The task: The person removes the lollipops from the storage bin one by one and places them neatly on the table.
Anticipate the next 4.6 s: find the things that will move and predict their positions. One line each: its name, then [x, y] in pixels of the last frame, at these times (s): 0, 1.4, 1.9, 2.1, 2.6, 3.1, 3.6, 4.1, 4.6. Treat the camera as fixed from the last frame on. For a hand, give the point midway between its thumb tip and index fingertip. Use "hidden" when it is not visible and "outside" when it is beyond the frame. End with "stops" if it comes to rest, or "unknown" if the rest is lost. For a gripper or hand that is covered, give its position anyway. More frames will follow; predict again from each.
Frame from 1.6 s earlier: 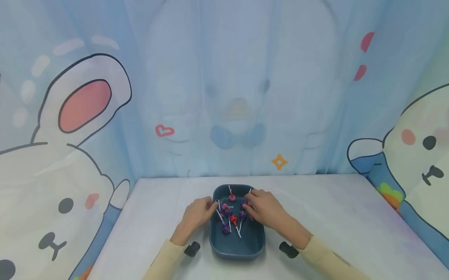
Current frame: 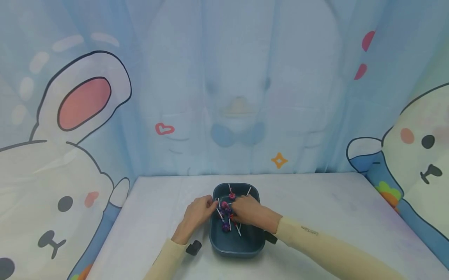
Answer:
red lollipop: [234, 218] [237, 213] [242, 207] [243, 204] [251, 195] [262, 192] [271, 194] [278, 208] [278, 210]
right hand: [246, 214] [250, 210] [254, 206] [255, 204] [263, 197] [273, 193] [282, 196] [288, 208] [289, 211]

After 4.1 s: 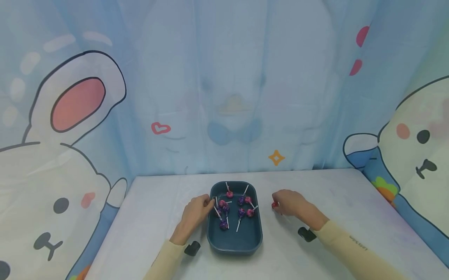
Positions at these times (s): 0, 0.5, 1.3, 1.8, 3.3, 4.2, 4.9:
right hand: [285, 205] [286, 208] [283, 199] [279, 188] [246, 192] [235, 199] [235, 200]

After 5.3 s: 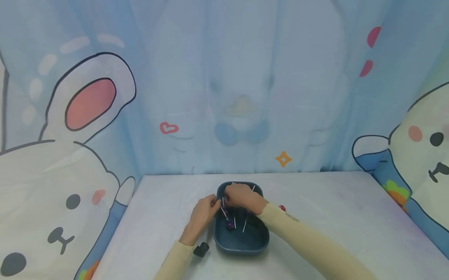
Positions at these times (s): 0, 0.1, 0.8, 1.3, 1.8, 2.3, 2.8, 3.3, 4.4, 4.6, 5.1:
pink lollipop: [227, 199] [228, 199] [234, 199] [235, 201] [241, 199] [250, 194] [259, 193] [270, 191] [284, 200] stops
right hand: [241, 200] [242, 199] [247, 200] [248, 202] [253, 200] [261, 196] [269, 195] [280, 194] [295, 201] [295, 199] [292, 188]

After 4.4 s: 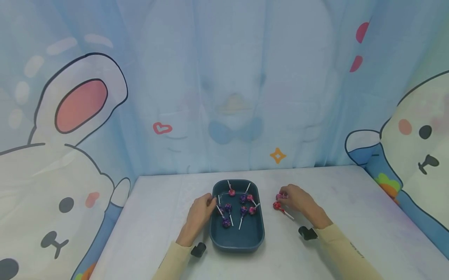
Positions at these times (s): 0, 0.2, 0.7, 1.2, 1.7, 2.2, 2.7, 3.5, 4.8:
right hand: [289, 197] [290, 196] [286, 185] [283, 183] [277, 181] [271, 180] [258, 181] [243, 187] [239, 203]

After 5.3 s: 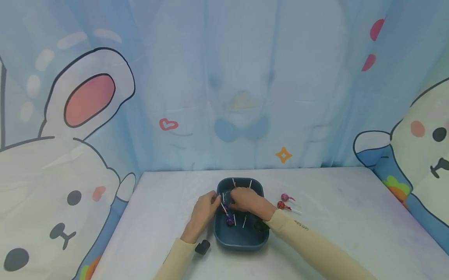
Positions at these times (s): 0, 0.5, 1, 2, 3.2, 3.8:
purple lollipop: [233, 205] [235, 201] [238, 199] [248, 200] [268, 197] [282, 197]
right hand: [245, 203] [246, 200] [247, 198] [257, 199] [277, 194] [292, 195]

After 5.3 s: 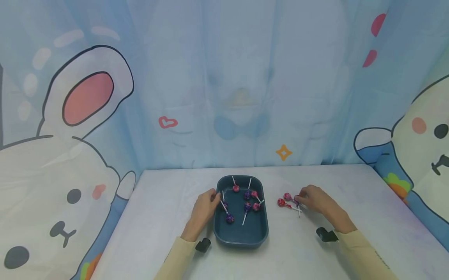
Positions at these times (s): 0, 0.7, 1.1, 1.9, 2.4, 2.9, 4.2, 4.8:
right hand: [307, 197] [306, 193] [300, 187] [283, 180] [273, 180] [260, 185] [242, 212] [242, 214]

